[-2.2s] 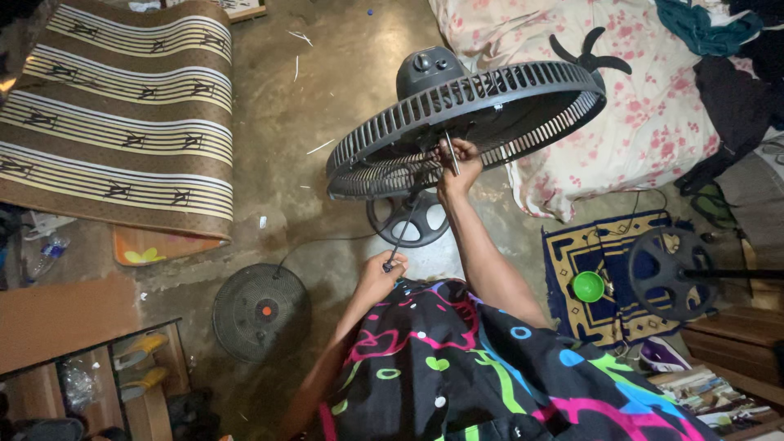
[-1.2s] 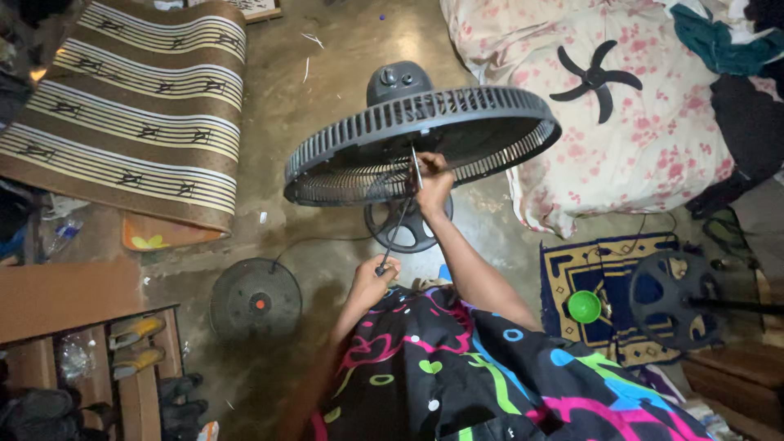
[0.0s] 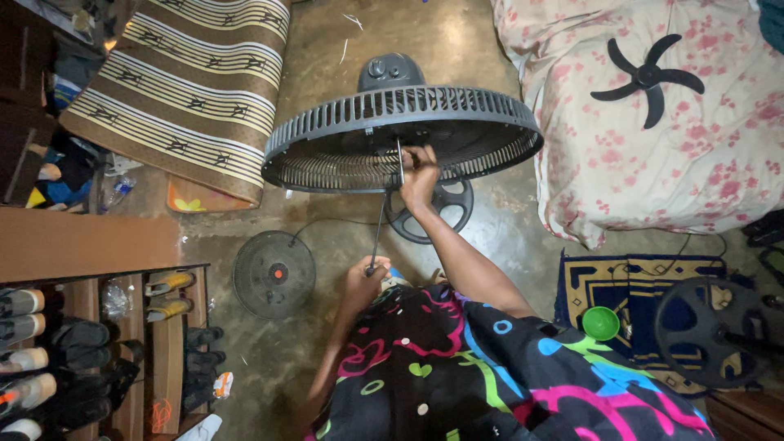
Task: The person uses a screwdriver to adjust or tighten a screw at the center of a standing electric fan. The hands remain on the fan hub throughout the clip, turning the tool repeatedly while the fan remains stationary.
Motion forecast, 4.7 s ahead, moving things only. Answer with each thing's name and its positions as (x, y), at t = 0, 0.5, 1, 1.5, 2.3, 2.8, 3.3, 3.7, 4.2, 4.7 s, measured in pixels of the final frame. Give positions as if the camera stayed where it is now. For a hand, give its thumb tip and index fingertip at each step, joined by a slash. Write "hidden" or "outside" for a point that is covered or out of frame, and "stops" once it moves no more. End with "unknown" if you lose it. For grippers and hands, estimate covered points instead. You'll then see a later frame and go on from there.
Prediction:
screwdriver with blue-grey handle: (374, 250) (374, 249) (376, 249) (389, 224) (386, 212) (373, 218) (370, 223) (372, 223) (386, 223) (385, 221)
grey standing fan with rear grille: (402, 137) (406, 135) (412, 134) (416, 127) (397, 132) (380, 135) (375, 139) (373, 139) stops
left hand: (387, 266)/(388, 261) (386, 266)/(387, 261) (387, 266)/(389, 262) (385, 248)/(392, 228) (392, 229)/(388, 208) (375, 227)/(379, 210) (364, 229)/(377, 211) (366, 229)/(378, 210) (387, 229)/(389, 212) (392, 228)/(385, 214)
right hand: (405, 154)/(405, 152) (408, 150)/(410, 150) (415, 148)/(416, 149) (418, 148)/(420, 148) (402, 145)/(402, 150) (389, 147)/(385, 151) (382, 150)/(381, 155) (380, 150)/(378, 156) (384, 160)/(381, 161) (382, 165)/(378, 164)

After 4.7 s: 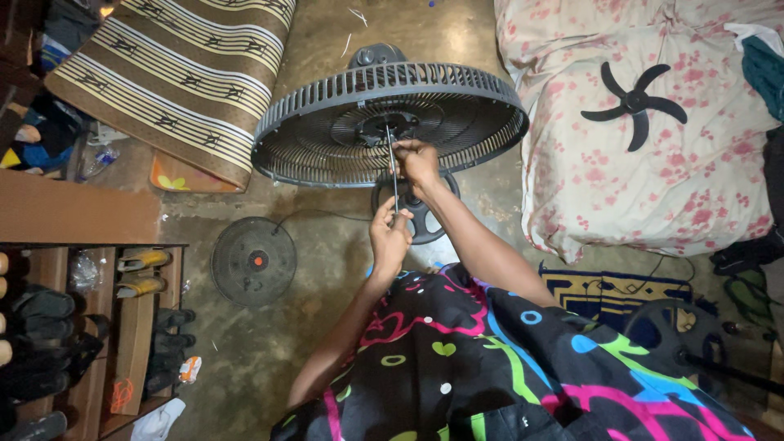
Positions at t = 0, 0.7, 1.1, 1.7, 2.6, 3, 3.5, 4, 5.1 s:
left hand: (404, 211)/(397, 198) (400, 208)/(398, 192) (398, 208)/(395, 192) (391, 209)/(393, 193) (388, 212)/(389, 195) (394, 215)/(386, 199) (386, 208)/(400, 196) (381, 208)/(397, 193) (393, 213)/(396, 197)

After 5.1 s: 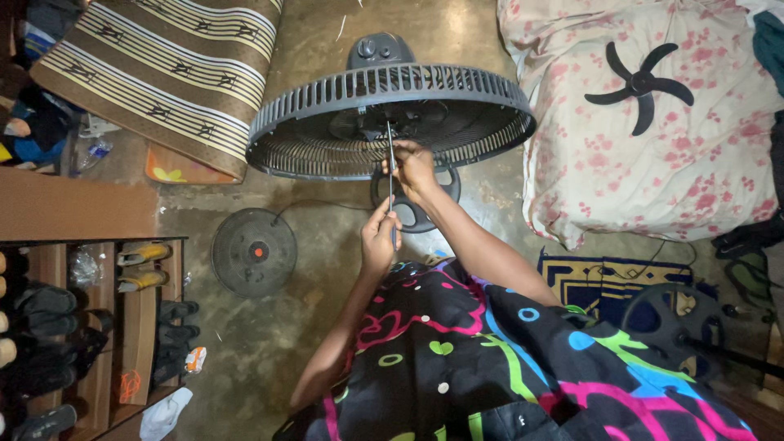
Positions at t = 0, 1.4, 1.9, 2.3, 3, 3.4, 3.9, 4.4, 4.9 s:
right hand: (395, 151)/(391, 144) (389, 149)/(389, 149) (388, 148)/(387, 155) (394, 151)/(385, 152) (392, 154)/(387, 160) stops

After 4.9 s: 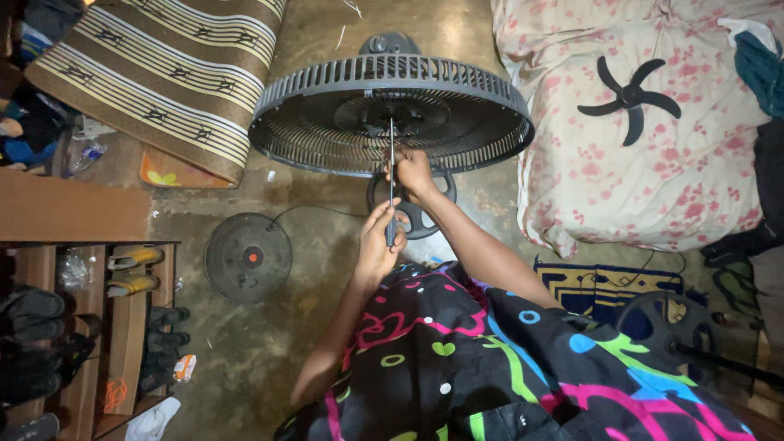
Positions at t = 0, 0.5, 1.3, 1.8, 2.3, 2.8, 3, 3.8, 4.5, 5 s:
right hand: (395, 153)/(385, 158) (392, 156)/(383, 158) (392, 153)/(384, 153) (390, 148)/(387, 159) (392, 150)/(386, 161) (394, 148)/(386, 155) (394, 147)/(387, 154) (413, 127)/(415, 138) (414, 123)/(414, 130) (414, 122)/(414, 126)

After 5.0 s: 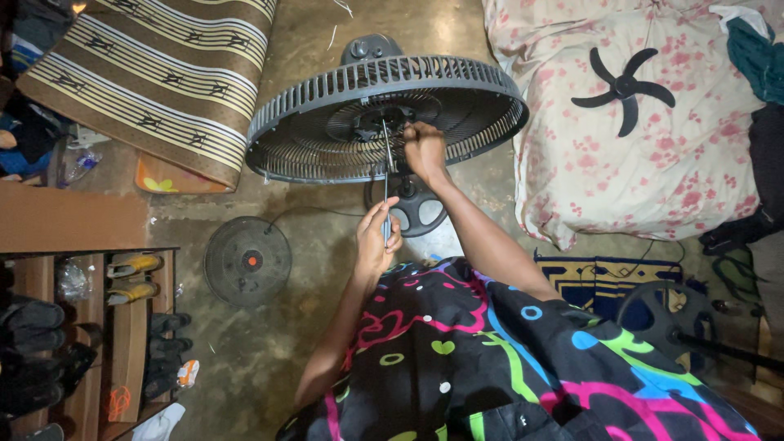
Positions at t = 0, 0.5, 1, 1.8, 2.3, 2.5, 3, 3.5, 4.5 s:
screwdriver with blue-grey handle: (386, 200) (386, 200) (386, 196) (382, 198) (380, 193) (380, 194) (366, 210) (362, 197) (363, 185)
grey standing fan with rear grille: (386, 118) (387, 118) (383, 113) (385, 112) (384, 111) (391, 109) (391, 121) (391, 118) (417, 110)
left hand: (383, 207)/(396, 201) (383, 206)/(396, 199) (382, 200)/(393, 194) (378, 205)/(385, 190) (380, 205)/(383, 188) (381, 202)/(383, 186) (365, 222)/(371, 206) (364, 209)/(365, 191) (360, 194)/(369, 180)
right hand: (410, 127)/(409, 130) (410, 127)/(410, 132) (408, 128)/(410, 132) (412, 130)/(413, 136) (410, 133)/(413, 140) (415, 132)/(419, 138) (414, 135)/(414, 142) (414, 136)/(417, 135) (415, 141)/(405, 152)

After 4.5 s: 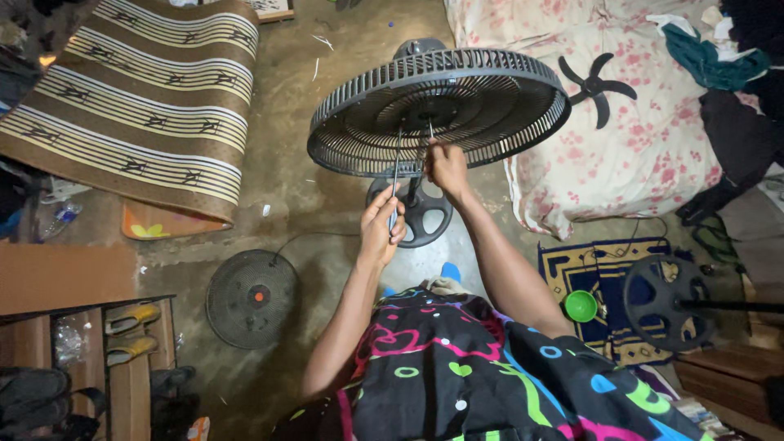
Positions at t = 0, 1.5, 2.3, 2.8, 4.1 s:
right hand: (435, 144)/(426, 156) (423, 140)/(417, 160) (424, 141)/(418, 161) (424, 139)/(419, 162) (420, 151)/(415, 153)

